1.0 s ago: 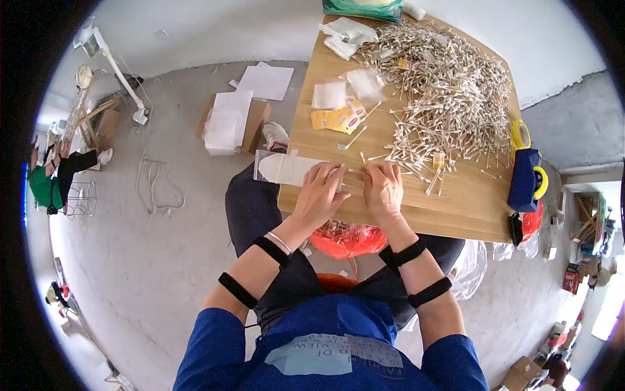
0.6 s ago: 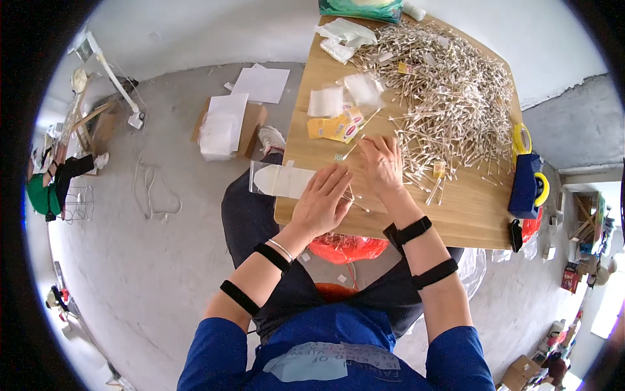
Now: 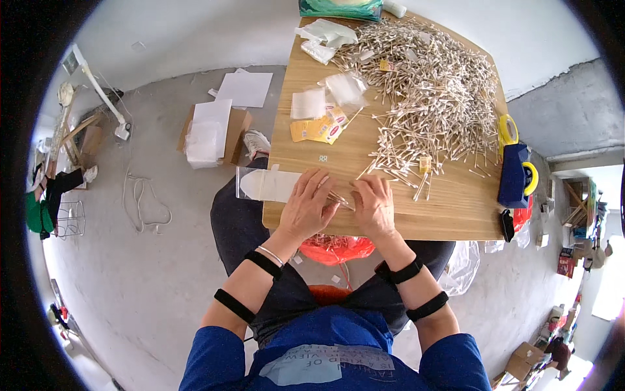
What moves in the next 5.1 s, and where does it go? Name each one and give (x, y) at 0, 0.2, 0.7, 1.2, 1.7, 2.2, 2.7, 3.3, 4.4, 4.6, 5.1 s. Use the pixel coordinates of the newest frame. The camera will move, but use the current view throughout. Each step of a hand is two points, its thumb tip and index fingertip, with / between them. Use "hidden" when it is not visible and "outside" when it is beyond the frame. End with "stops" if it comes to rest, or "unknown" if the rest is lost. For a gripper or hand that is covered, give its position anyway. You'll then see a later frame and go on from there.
small bunch of cotton swabs: (339, 199) (341, 201) (331, 193) (338, 193) (340, 195) (341, 193) (339, 193) (334, 192) (340, 192) (337, 193) (324, 189)
single cotton swab: (362, 173) (362, 173) (362, 173) (362, 173) (344, 163) (344, 180) (344, 182) hidden hidden hidden hidden
left hand: (334, 203)/(333, 182) (334, 204)/(336, 186) (334, 205)/(331, 178) (336, 204)/(330, 176) (335, 205)/(334, 181) (338, 204)/(331, 171) (338, 204)/(334, 175) (339, 205)/(327, 167) (337, 204)/(329, 169) (336, 204)/(329, 170) (313, 189)/(308, 162)
right hand: (356, 196)/(354, 182) (385, 184)/(387, 171) (339, 187)/(334, 179) (356, 191)/(350, 182) (366, 165)/(365, 159) (376, 184)/(373, 173) (380, 184)/(378, 171) (347, 174)/(340, 166) (358, 182)/(354, 174) (352, 170)/(344, 156) (333, 207)/(342, 176)

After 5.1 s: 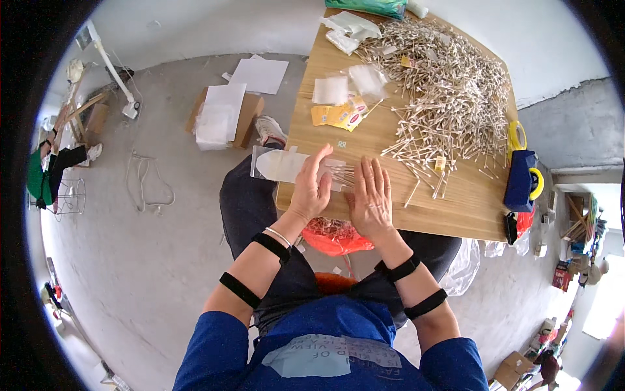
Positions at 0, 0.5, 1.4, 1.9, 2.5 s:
left hand: (330, 174)/(328, 146) (324, 166)/(327, 146) (327, 163)/(324, 143) (319, 162)/(323, 143) (308, 160)/(318, 141)
right hand: (347, 194)/(359, 164) (335, 190)/(353, 154) (368, 176)/(378, 153) (352, 175)/(363, 148) (348, 172)/(347, 155)

